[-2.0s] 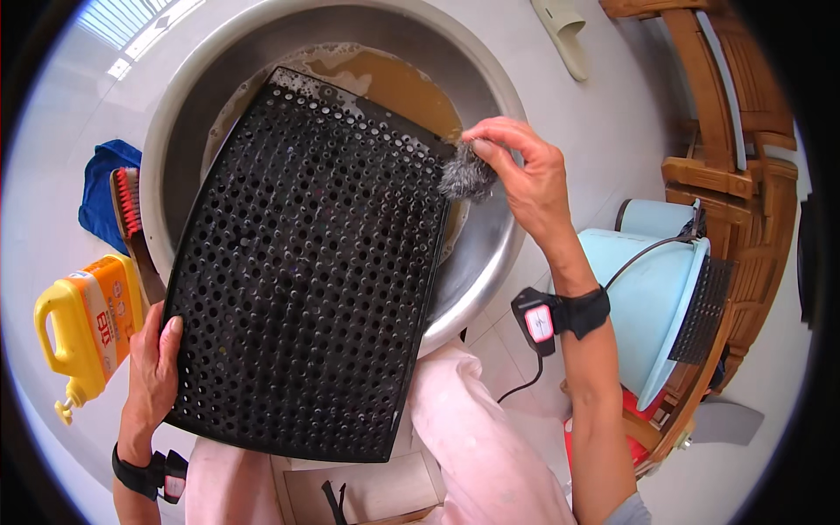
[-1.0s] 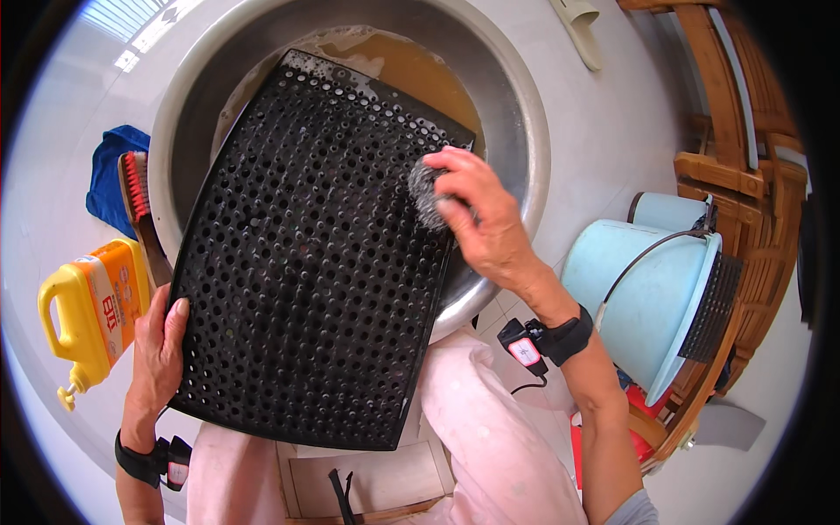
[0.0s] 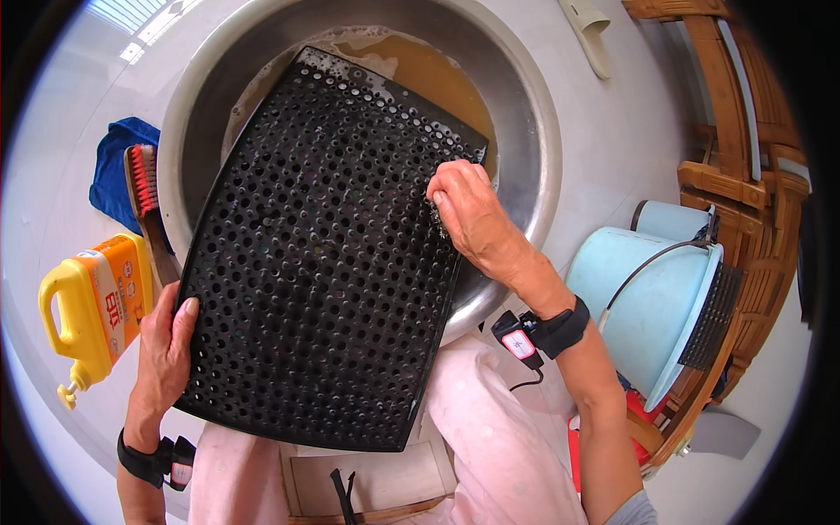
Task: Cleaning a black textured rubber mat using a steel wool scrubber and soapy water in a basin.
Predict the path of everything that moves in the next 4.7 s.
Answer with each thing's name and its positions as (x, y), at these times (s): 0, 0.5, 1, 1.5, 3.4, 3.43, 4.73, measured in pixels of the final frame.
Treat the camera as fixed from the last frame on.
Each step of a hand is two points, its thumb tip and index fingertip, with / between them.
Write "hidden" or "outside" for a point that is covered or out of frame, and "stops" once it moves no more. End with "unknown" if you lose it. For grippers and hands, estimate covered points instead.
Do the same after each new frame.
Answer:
steel wool scrubber: (442, 213) (454, 213) (422, 163) (425, 175) hidden hidden (429, 179)
right hand: (436, 209)/(434, 198) (445, 214)/(442, 200) (408, 174)/(413, 159) (412, 183)/(420, 173) (401, 172)/(408, 162) (400, 172)/(408, 163) (412, 164)/(418, 161)

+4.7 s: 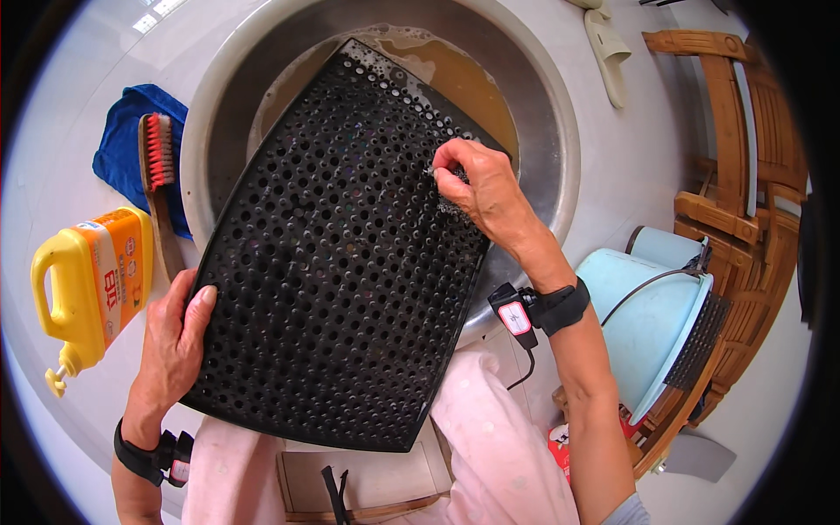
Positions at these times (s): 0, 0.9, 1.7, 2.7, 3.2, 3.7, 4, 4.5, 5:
steel wool scrubber: (453, 188) hidden (450, 187) (451, 191) (449, 186) (446, 187) (452, 175) (449, 168) (411, 158)
left hand: (208, 288)/(208, 282) (204, 287)/(201, 282) (202, 285)/(200, 284) (204, 284)/(201, 285) (206, 286)/(198, 283) (203, 287)/(199, 294) (207, 302)/(193, 314) stops
right hand: (439, 171)/(444, 168) (428, 177)/(435, 171) (433, 167)/(439, 163) (431, 187)/(435, 177) (434, 185)/(438, 175) (433, 192)/(432, 182) (440, 180)/(440, 160) (429, 166)/(432, 154) (400, 166)/(405, 157)

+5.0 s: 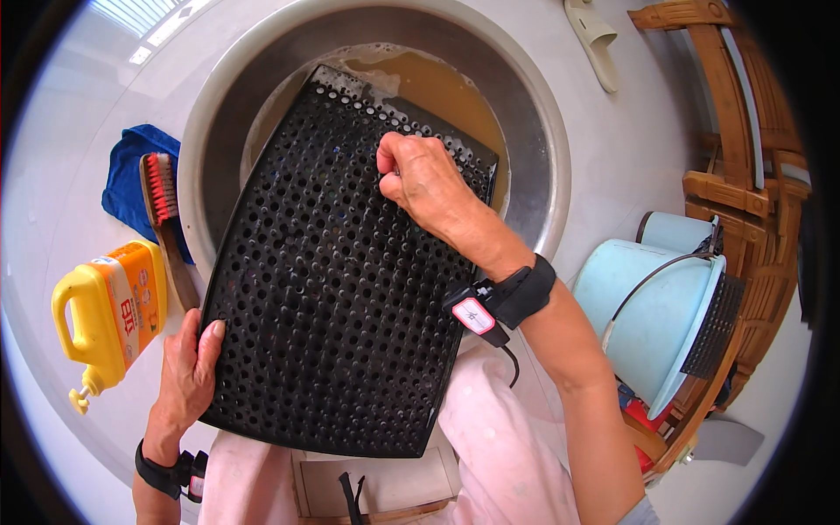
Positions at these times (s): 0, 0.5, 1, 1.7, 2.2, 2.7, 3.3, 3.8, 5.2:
steel wool scrubber: (398, 171) (425, 183) (412, 182) (420, 175) (411, 165) (410, 160) (410, 158) (407, 158) (409, 167)
right hand: (388, 180)/(392, 170) (409, 185)/(412, 172) (407, 195)/(408, 175) (401, 187)/(409, 179) (397, 179)/(397, 171) (393, 176)/(396, 171) (395, 170)/(397, 164) (390, 170)/(395, 163) (401, 178)/(393, 166)

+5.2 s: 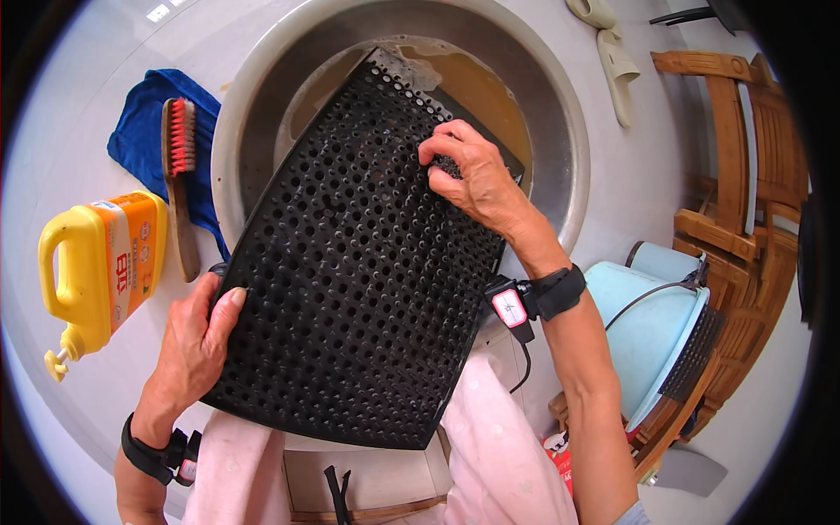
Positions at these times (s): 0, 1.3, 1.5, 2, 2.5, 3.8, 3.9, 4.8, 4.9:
steel wool scrubber: (446, 163) (451, 154) (449, 148) (446, 154) (461, 153) (443, 143) (444, 143) (439, 141) (434, 142)
left hand: (237, 289)/(218, 307) (238, 296)/(218, 314) (237, 296)/(221, 313) (237, 295)/(219, 313) (238, 295)/(222, 310) (237, 289)/(217, 309) (239, 288)/(218, 308) (237, 277)/(221, 293) (237, 278)/(223, 291)
right hand: (436, 172)/(430, 159) (437, 169)/(437, 157) (433, 166)/(434, 154) (429, 171)/(431, 159) (433, 162)/(442, 150) (420, 159)/(426, 141) (421, 159)/(426, 144) (427, 152)/(419, 147) (421, 151)/(417, 145)

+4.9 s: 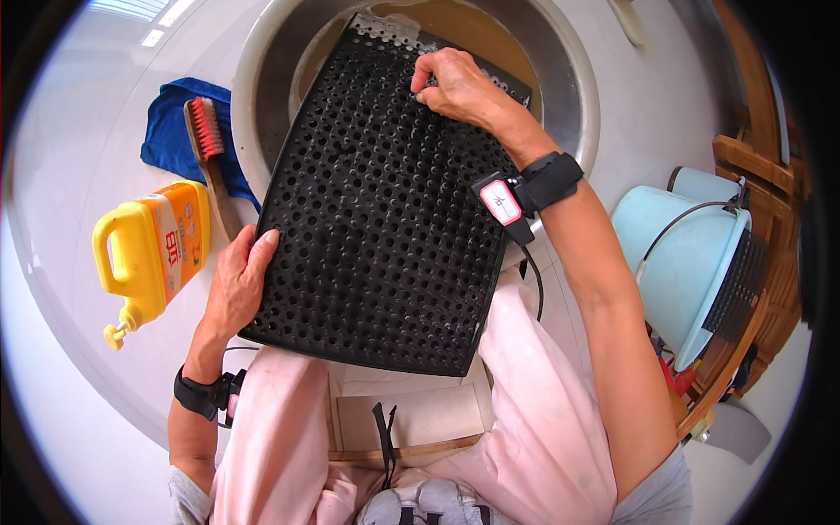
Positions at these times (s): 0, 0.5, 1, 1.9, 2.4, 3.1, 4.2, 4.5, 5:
steel wool scrubber: (434, 81) (435, 74) (426, 71) (417, 70) (444, 75) (412, 89) (406, 80) (404, 74) (410, 72)
right hand: (424, 92)/(420, 88) (420, 91)/(417, 84) (412, 96)/(416, 90) (408, 93)/(413, 85) (430, 98)/(429, 82) (405, 114)/(407, 102) (394, 110)/(404, 103) (394, 102)/(398, 98) (395, 103)/(407, 98)

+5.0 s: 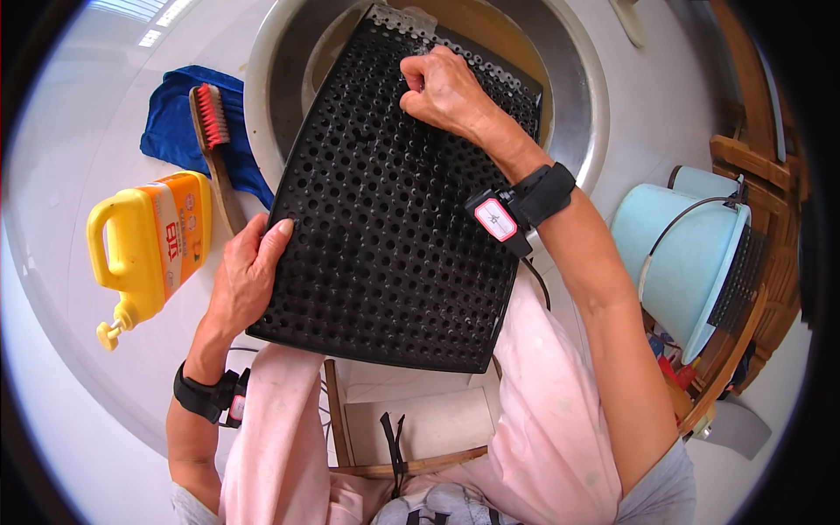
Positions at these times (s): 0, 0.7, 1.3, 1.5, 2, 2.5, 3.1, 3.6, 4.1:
steel wool scrubber: (425, 68) (459, 83) (436, 82) (446, 87) (428, 108) (416, 99) (479, 70) (406, 58) (410, 55)
left hand: (285, 221)/(279, 232) (283, 227)/(269, 252) (281, 227)/(268, 252) (285, 229)/(278, 240) (285, 229)/(278, 238) (281, 227)/(270, 248) (285, 229)/(267, 254) (285, 233)/(275, 255) (286, 235)/(277, 254)
right hand: (410, 98)/(422, 93) (450, 102)/(451, 90) (428, 115)/(428, 102) (443, 115)/(438, 103) (423, 138)/(423, 126) (415, 128)/(416, 124) (456, 100)/(453, 87) (411, 85)/(407, 79) (402, 75)/(404, 69)

